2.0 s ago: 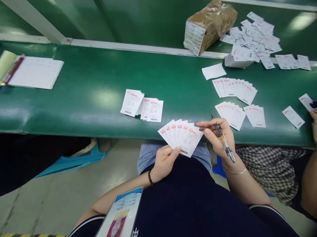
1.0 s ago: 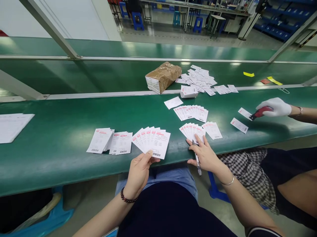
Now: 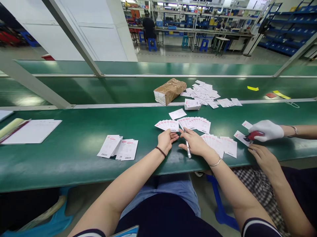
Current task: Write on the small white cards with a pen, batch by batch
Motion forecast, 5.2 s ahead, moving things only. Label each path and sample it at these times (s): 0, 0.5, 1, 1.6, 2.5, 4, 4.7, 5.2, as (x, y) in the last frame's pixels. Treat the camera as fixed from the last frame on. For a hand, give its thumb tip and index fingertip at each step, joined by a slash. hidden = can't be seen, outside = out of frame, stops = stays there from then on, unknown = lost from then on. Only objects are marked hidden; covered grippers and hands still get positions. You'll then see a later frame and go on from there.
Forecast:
pen with clear barrel and black grip: (187, 144) (182, 139) (180, 140) (158, 150) (134, 151) (134, 154) (137, 152) (141, 177)
batch of white cards with red print: (128, 149) (128, 149) (128, 149) (128, 149) (126, 149) (128, 151) (131, 153) (133, 176)
left hand: (172, 130)/(173, 130) (171, 126)/(171, 128) (170, 143)/(173, 144) (129, 180)/(134, 176) (108, 184)/(116, 179) (108, 176)/(113, 168) (114, 190)/(121, 184) (132, 183)/(141, 183)
right hand: (179, 146)/(180, 138) (173, 138)/(173, 135) (172, 138)/(172, 136) (147, 152)/(151, 145) (129, 159)/(127, 146) (128, 167)/(128, 148) (131, 167)/(132, 149) (132, 194)/(136, 174)

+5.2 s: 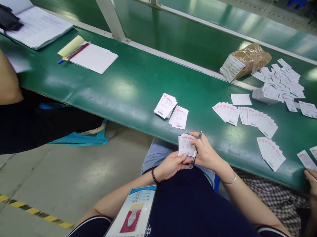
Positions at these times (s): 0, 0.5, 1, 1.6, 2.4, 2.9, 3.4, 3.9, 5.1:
pen with clear barrel and black grip: (196, 151) (211, 152) (212, 154) (210, 153) (213, 153) (215, 153) (214, 153) (216, 153) (220, 153)
batch of white cards with red print: (187, 146) (194, 150) (196, 149) (195, 150) (195, 149) (195, 147) (195, 147) (196, 148) (197, 149)
left hand: (189, 153)/(191, 155) (193, 158)/(196, 150) (193, 154)/(191, 143) (195, 155)/(192, 145) (194, 154)/(193, 146) (191, 151)/(192, 144) (195, 154)/(192, 145) (195, 155)/(193, 147) (198, 158)/(195, 149)
right hand: (184, 160)/(192, 146) (198, 143)/(209, 143) (202, 144)/(212, 145) (199, 147)/(211, 146) (203, 143)/(214, 145) stops

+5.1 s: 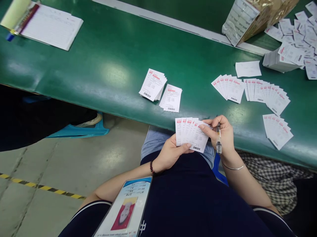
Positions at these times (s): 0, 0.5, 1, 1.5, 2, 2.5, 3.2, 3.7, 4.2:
pen with clear barrel and black grip: (218, 136) (220, 131) (217, 129) (212, 130) (211, 129) (207, 128) (207, 125) (213, 120) (215, 121)
left hand: (193, 143)/(191, 133) (195, 145)/(192, 136) (195, 144)/(194, 138) (194, 142)/(192, 137) (194, 143)/(193, 136) (194, 142)/(193, 136) (196, 139)/(195, 136) (194, 139)/(195, 140) (195, 138)/(195, 140)
right hand: (200, 126)/(213, 127) (198, 130)/(210, 124) (195, 128)/(207, 122) (193, 126)/(206, 121) (194, 125)/(206, 121) (195, 125)/(206, 122) (197, 123)/(206, 121) (201, 116)/(208, 109) (191, 122)/(191, 117)

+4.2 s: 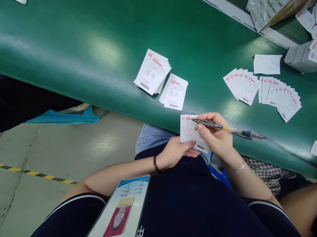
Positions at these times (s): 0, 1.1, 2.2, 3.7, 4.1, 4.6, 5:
pen with clear barrel and black grip: (228, 129) (214, 135) (213, 135) (218, 133) (217, 134) (217, 134) (226, 126)
right hand: (198, 126)/(198, 120) (189, 129)/(189, 132) (189, 128)/(188, 132) (192, 128)/(193, 131) (192, 128)/(193, 131) (192, 128)/(193, 131) (198, 127)/(199, 129)

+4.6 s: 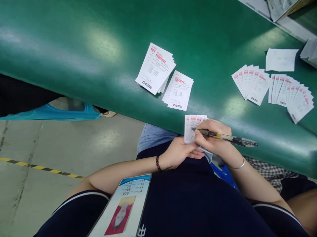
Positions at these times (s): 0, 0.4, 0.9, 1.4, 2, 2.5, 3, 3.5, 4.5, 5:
pen with clear barrel and black grip: (224, 137) (235, 129) (232, 136) (230, 136) (229, 137) (234, 133) (238, 138) (235, 138) (238, 136) (241, 141)
right hand: (197, 130)/(198, 133) (203, 129)/(205, 131) (203, 131)/(203, 133) (202, 130)/(203, 134) (202, 130)/(202, 133) (203, 129)/(204, 133) (208, 132)/(208, 134) (207, 130)/(207, 134) (208, 131)/(208, 134) (210, 134)/(211, 137)

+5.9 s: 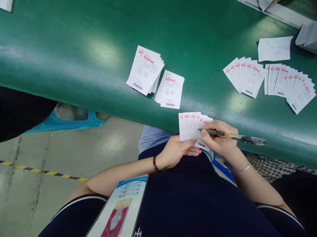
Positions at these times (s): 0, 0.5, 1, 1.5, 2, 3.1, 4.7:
pen with clear barrel and black grip: (232, 136) (235, 135) (238, 138) (236, 139) (236, 139) (252, 140) outside
batch of white cards with red print: (195, 129) (195, 129) (196, 129) (196, 129) (196, 129) (201, 136) (301, 137)
left hand: (197, 140)/(199, 140) (195, 140)/(199, 140) (196, 140)/(199, 140) (195, 140)/(199, 140) (196, 140)/(199, 139) (205, 149)/(201, 146) (230, 151)/(218, 141)
right hand: (204, 131)/(205, 134) (205, 131)/(206, 133) (208, 133)/(208, 135) (206, 134)/(208, 136) (207, 134)/(208, 136) (235, 123)/(235, 116) (309, 133)/outside

